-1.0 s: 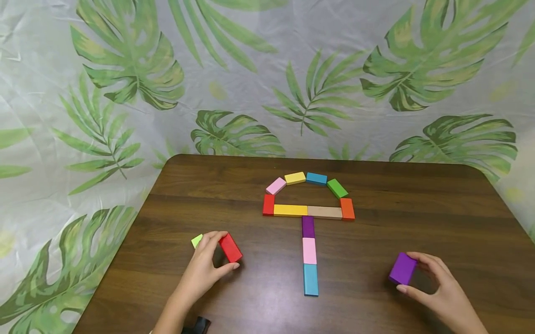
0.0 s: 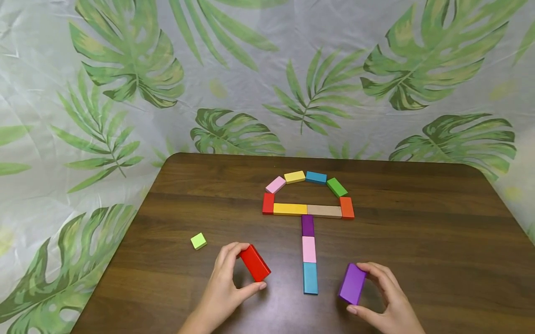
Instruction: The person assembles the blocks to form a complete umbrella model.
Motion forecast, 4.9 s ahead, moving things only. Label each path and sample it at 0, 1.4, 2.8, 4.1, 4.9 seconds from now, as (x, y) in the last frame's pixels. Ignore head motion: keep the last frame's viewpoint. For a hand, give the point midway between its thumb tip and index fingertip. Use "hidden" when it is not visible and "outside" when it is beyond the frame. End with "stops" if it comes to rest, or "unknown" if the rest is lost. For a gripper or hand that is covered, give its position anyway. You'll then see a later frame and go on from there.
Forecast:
red rectangular block: (255, 263) (278, 287) (280, 296) (283, 299) (283, 300)
purple rectangular block: (353, 284) (316, 310) (311, 316) (305, 313) (304, 313)
left hand: (261, 263) (284, 287) (284, 288) (287, 293) (287, 294)
right hand: (356, 285) (318, 310) (316, 315) (308, 311) (307, 310)

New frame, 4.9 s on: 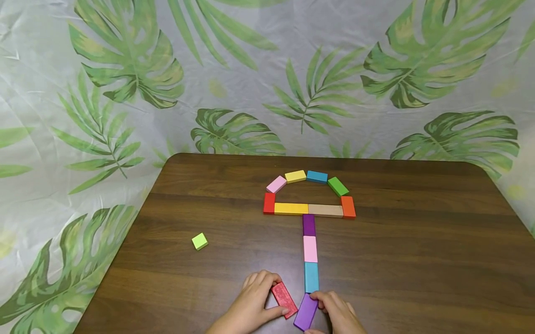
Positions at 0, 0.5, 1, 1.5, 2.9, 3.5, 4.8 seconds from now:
left hand: (289, 294) (289, 293) (289, 293) (289, 292) (286, 285) (249, 252) (206, 240)
right hand: (309, 310) (309, 310) (309, 308) (308, 302) (300, 293) (300, 293) unknown

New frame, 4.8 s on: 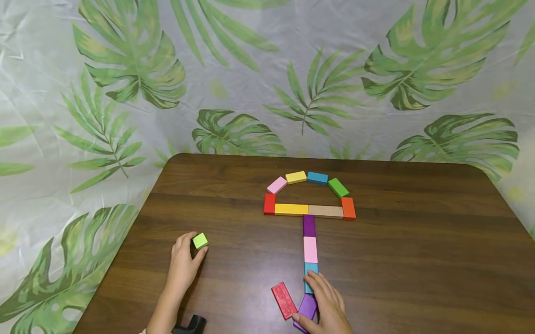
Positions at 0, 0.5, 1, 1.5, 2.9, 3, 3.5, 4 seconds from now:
small lime green block: (200, 241) (201, 240) (209, 237) (225, 237) (270, 253) (271, 255) (275, 265) (277, 267)
left hand: (207, 240) (207, 240) (216, 238) (230, 238) (276, 251) (277, 253) (281, 262) (283, 262)

